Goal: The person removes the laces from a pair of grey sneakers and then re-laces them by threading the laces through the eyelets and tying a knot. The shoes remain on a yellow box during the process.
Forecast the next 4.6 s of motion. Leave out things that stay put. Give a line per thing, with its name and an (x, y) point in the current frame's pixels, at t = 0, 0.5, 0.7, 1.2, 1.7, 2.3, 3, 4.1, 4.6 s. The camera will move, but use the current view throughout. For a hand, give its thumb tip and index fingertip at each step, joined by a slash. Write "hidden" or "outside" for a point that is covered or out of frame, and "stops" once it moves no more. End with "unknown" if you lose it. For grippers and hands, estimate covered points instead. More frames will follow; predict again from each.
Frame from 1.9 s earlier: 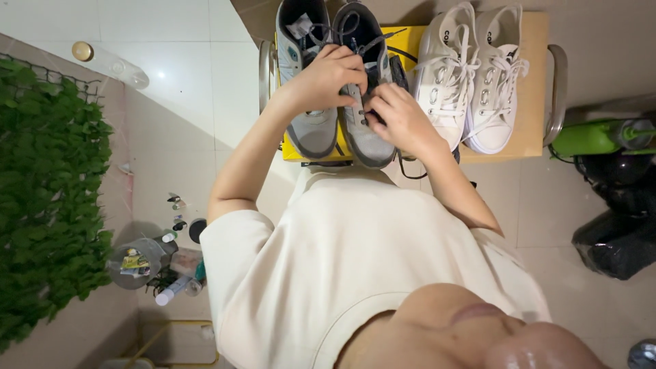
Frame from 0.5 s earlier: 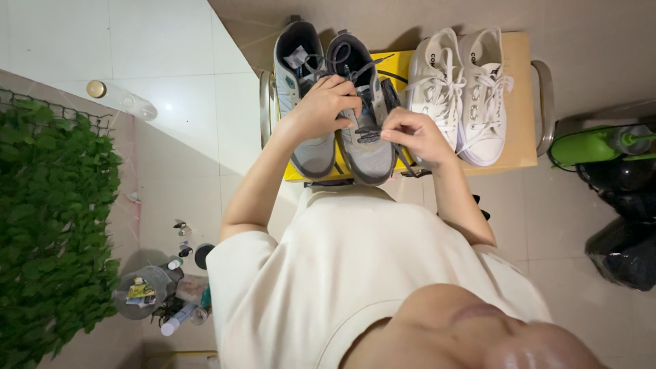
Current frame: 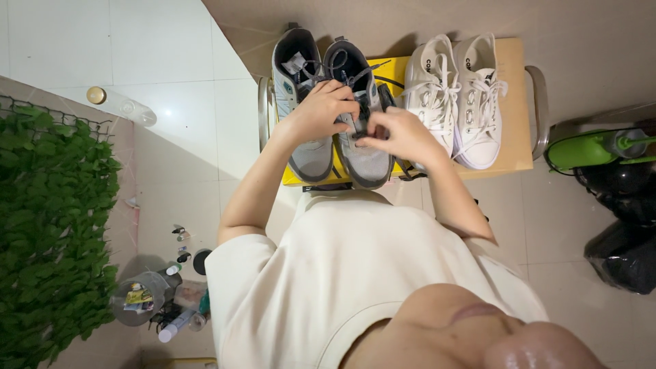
dark grey shoelace: (362, 133) (357, 129) (364, 137) (378, 132) (357, 124) (378, 131) (372, 125) (368, 128) (367, 130)
right hand: (365, 145)/(375, 135) (356, 144)/(357, 138) (367, 139)/(369, 137) (419, 117)/(417, 126) (357, 142)/(360, 136) (421, 127)/(424, 124) (387, 106)/(395, 94) (378, 128)/(379, 123) (394, 121)/(392, 122)

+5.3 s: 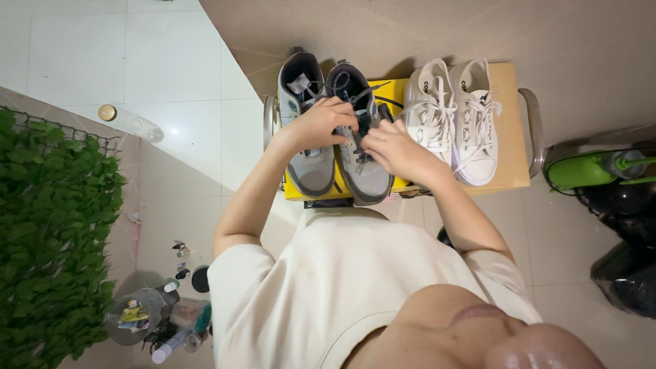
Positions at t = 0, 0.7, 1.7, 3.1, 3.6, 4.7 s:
left hand: (345, 146)/(351, 132) (345, 146)/(351, 135) (344, 145)/(349, 134) (368, 151)/(370, 142) (370, 144)/(369, 139) (364, 157)/(371, 145)
right hand: (368, 155)/(367, 150) (402, 142)/(404, 137) (364, 160)/(364, 154) (383, 145)/(378, 130) (379, 158)/(384, 148) (382, 165)/(382, 148)

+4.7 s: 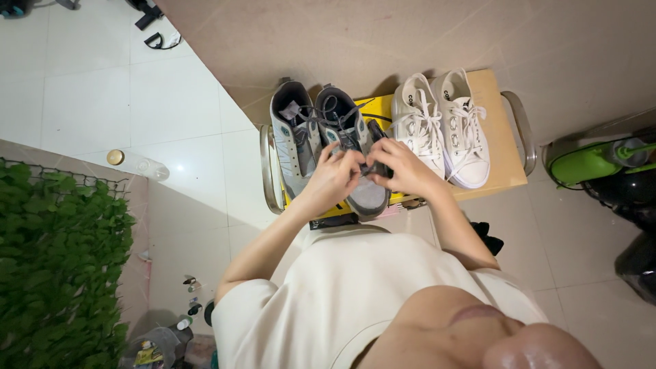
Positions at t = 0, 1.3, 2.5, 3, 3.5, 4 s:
dark grey shoelace: (364, 164) (365, 163) (357, 160) (355, 158) (354, 149) (348, 151)
left hand: (355, 173)/(361, 161) (360, 168)/(360, 158) (357, 164)/(349, 153) (355, 157)/(356, 156) (364, 171)/(360, 163) (337, 152)/(334, 156)
right hand: (374, 179)/(372, 163) (374, 179)/(375, 172) (366, 165)/(365, 155) (362, 170)/(360, 164) (371, 154)/(358, 144) (370, 154)/(357, 144)

